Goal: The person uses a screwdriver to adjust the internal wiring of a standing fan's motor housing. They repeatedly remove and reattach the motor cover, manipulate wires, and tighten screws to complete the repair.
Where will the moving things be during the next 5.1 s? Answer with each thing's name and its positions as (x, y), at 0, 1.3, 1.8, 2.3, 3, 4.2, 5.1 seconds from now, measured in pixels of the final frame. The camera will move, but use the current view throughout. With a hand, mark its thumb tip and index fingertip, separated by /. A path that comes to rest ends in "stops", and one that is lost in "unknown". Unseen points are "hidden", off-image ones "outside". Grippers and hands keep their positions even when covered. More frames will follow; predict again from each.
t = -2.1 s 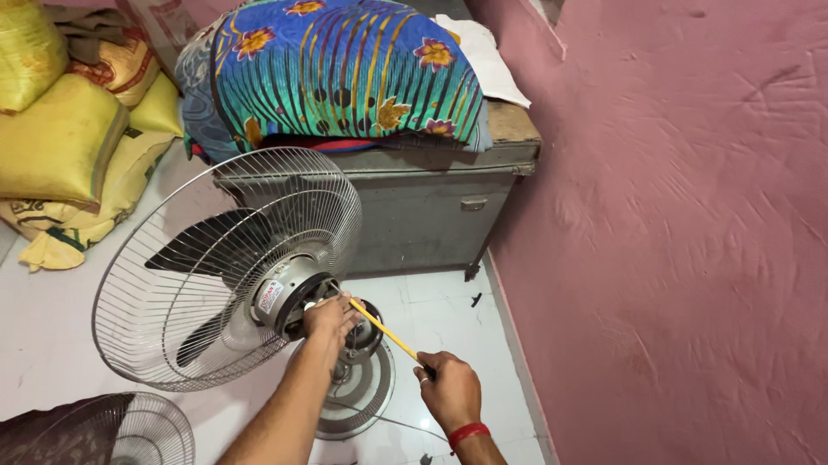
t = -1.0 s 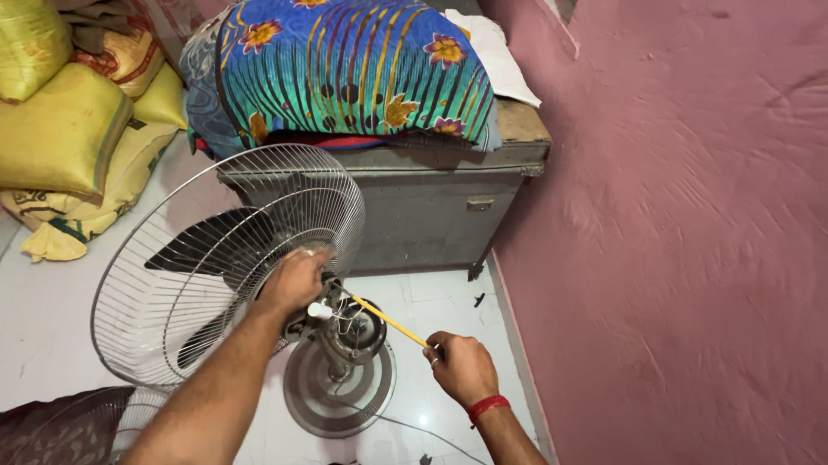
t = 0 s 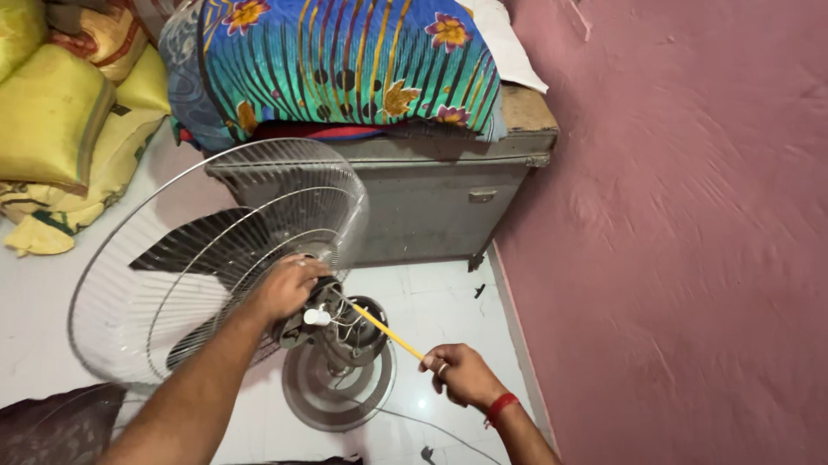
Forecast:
yellow screwdriver with green handle: (404, 345) (369, 398) (369, 398) (368, 399) (367, 399) (344, 417) (359, 411)
left hand: (316, 281)/(331, 272) (297, 301)/(315, 275) (295, 299)/(316, 276) (297, 297)/(316, 275) (300, 301)/(314, 276) (300, 310)/(316, 278) (289, 301)/(315, 277)
right hand: (428, 358)/(424, 373) (392, 417)/(394, 416) (391, 418)/(394, 418) (389, 420)/(391, 423) (389, 418)/(391, 419) (355, 425)/(350, 451) (380, 445)/(374, 446)

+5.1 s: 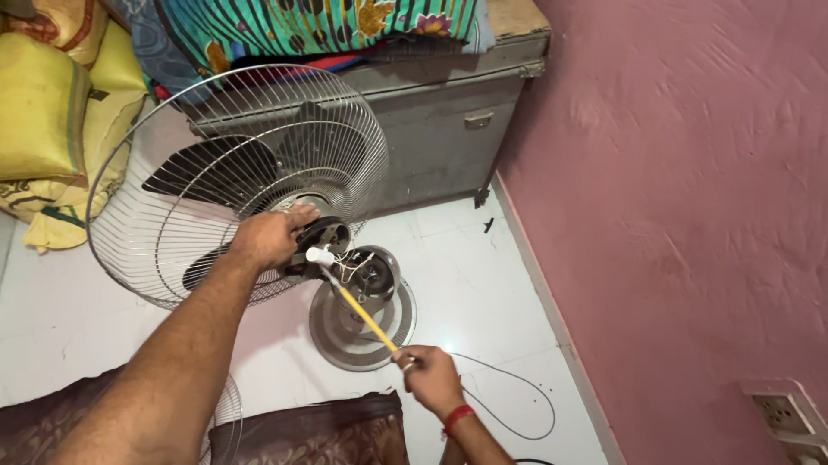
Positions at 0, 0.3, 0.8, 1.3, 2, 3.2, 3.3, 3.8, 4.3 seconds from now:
yellow screwdriver with green handle: (376, 331) (406, 311) (395, 302) (398, 302) (393, 303) (447, 333) (471, 330) (480, 302) (469, 295)
left hand: (293, 236)/(315, 211) (298, 233)/(316, 210) (302, 232)/(317, 211) (298, 233)/(315, 213) (300, 233)/(316, 211) (300, 233)/(313, 213) (305, 231)/(308, 203) (419, 346)/(417, 337) (569, 390)/(561, 355)
right hand: (401, 358)/(395, 361) (423, 331)/(424, 330) (411, 323)/(411, 323) (415, 322)/(415, 320) (410, 323)/(411, 324) (448, 337)/(454, 354) (465, 341)/(477, 357) (475, 315)/(485, 335) (462, 305)/(477, 325)

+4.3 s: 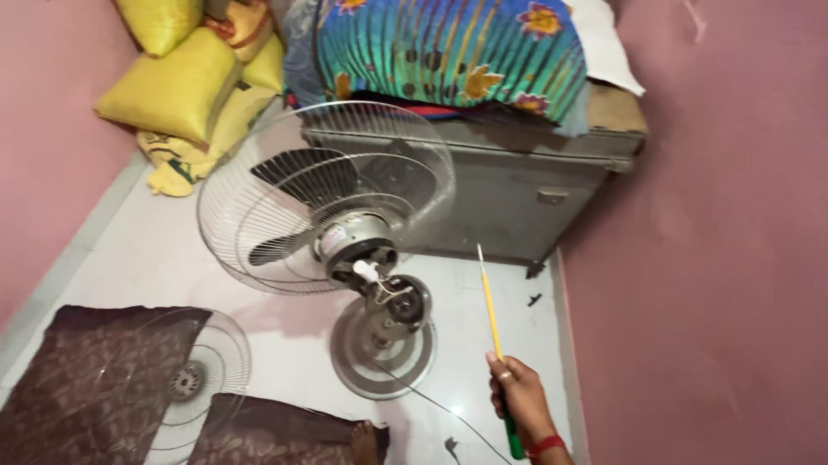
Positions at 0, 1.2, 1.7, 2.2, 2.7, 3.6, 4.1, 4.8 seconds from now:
yellow screwdriver with green handle: (498, 349) (513, 127) outside (500, 0) hidden hidden hidden hidden
pedestal fan with wire guard: (349, 235) (349, 235) (349, 235) (349, 235) (349, 235) (349, 235) (349, 235) (365, 250)
silver motor cover: (400, 305) hidden hidden hidden (403, 293) (424, 314) (403, 302) (396, 293)
left hand: outside/(569, 433) (440, 251)/(431, 242) outside (483, 120)/(482, 115) (442, 318)/(423, 306) (403, 337)/(402, 316) (377, 327)/(378, 316) (359, 312)/(359, 295)
right hand: (489, 356)/(497, 380) (514, 152)/(514, 134) (508, 14)/outside (501, 13)/(514, 7) (471, 228)/(471, 224) (465, 316)/(477, 312) (440, 296)/(436, 295) (425, 300)/(426, 290)

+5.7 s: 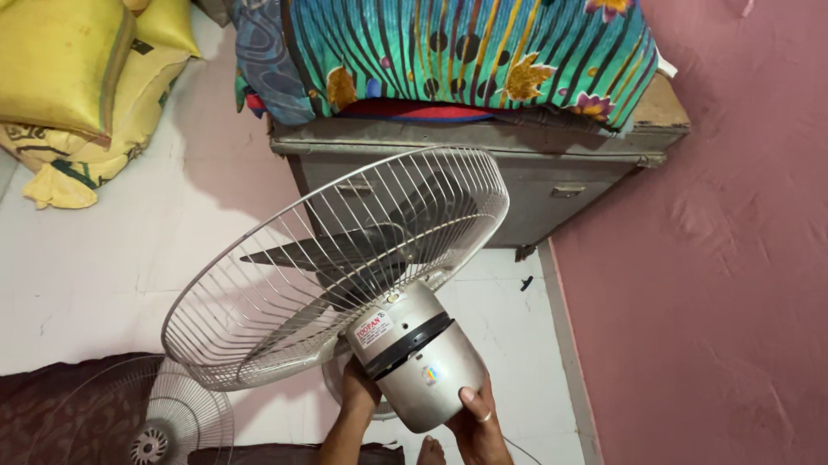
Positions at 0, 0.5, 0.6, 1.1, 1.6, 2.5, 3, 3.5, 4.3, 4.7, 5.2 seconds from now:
pedestal fan with wire guard: (391, 315) (387, 310) (389, 312) (384, 313) (384, 311) (389, 309) (372, 296) (380, 299) (385, 286) (393, 287) (384, 284)
silver motor cover: (432, 378) (426, 374) (427, 374) (421, 375) (418, 373) (423, 374) (410, 359) (410, 362) (410, 358) (416, 357) (407, 356)
left hand: (359, 347)/(371, 335) (347, 369)/(359, 364) (346, 365)/(362, 357) (373, 361)/(387, 354) (379, 359)/(383, 356) (381, 341)/(387, 323) (407, 304)/(451, 288) (446, 307)/(462, 270) (439, 301)/(451, 258) (444, 299)/(456, 259) (439, 302)/(448, 260)
right hand: (468, 391)/(463, 352) (450, 385)/(478, 355) (437, 397)/(482, 354) (431, 389)/(476, 360) (431, 388)/(470, 359) (439, 382)/(468, 359) (380, 405)/(469, 358) (385, 407)/(465, 360) (388, 398)/(459, 342) (383, 395)/(476, 351) (379, 404)/(465, 350)

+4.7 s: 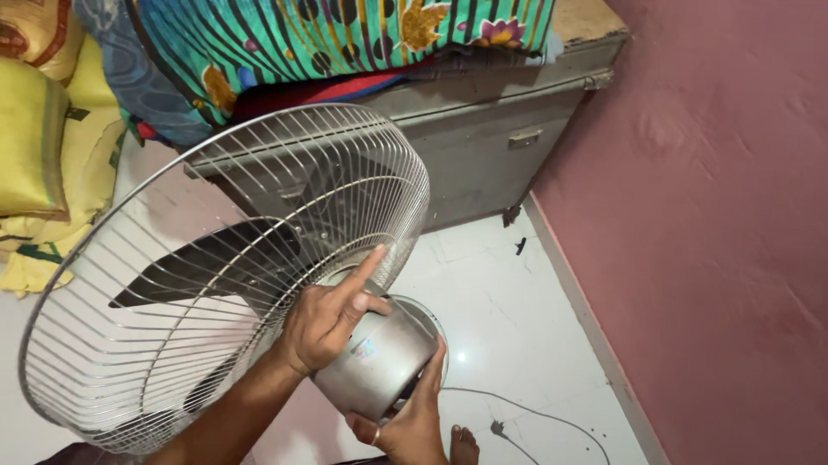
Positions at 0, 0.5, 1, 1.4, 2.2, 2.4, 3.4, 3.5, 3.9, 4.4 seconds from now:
pedestal fan with wire guard: (321, 297) (308, 297) (308, 298) (304, 296) (296, 289) (296, 289) (304, 294) stops
silver motor cover: (376, 363) (369, 364) (368, 365) (367, 365) (361, 368) (361, 369) (366, 369) stops
left hand: (365, 294)/(374, 246) (362, 298)/(369, 250) (361, 300)/(372, 255) (358, 301)/(372, 260) (356, 298)/(372, 273) (354, 296)/(371, 276) (350, 306)/(371, 271) stops
right hand: (346, 416)/(443, 336) (349, 426)/(435, 338) (345, 422)/(435, 339) (342, 425)/(435, 344) (339, 426)/(434, 348) (336, 427)/(433, 348) (346, 425)/(436, 346) (342, 426)/(436, 343) (347, 423)/(434, 345) (338, 431)/(437, 346)

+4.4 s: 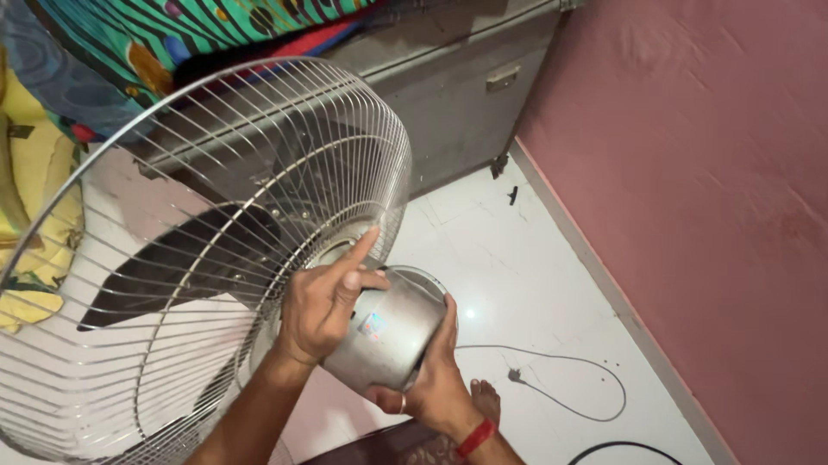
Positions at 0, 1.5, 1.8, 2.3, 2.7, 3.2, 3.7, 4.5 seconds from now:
pedestal fan with wire guard: (313, 269) (266, 261) (281, 269) stops
left hand: (354, 266)/(369, 227) (381, 278)/(389, 247) (496, 412)/(495, 376) outside/(492, 440) (596, 426)/(582, 414) (611, 383)/(604, 378) (560, 370)/(556, 367) (640, 334)/(624, 327)
right hand: (366, 397)/(454, 297) (453, 397)/(473, 355) (514, 376)/(513, 348) (592, 453)/(584, 446) (669, 440)/(656, 428) (632, 415)/(624, 404) (594, 379)/(593, 375) (641, 344)/(638, 337)

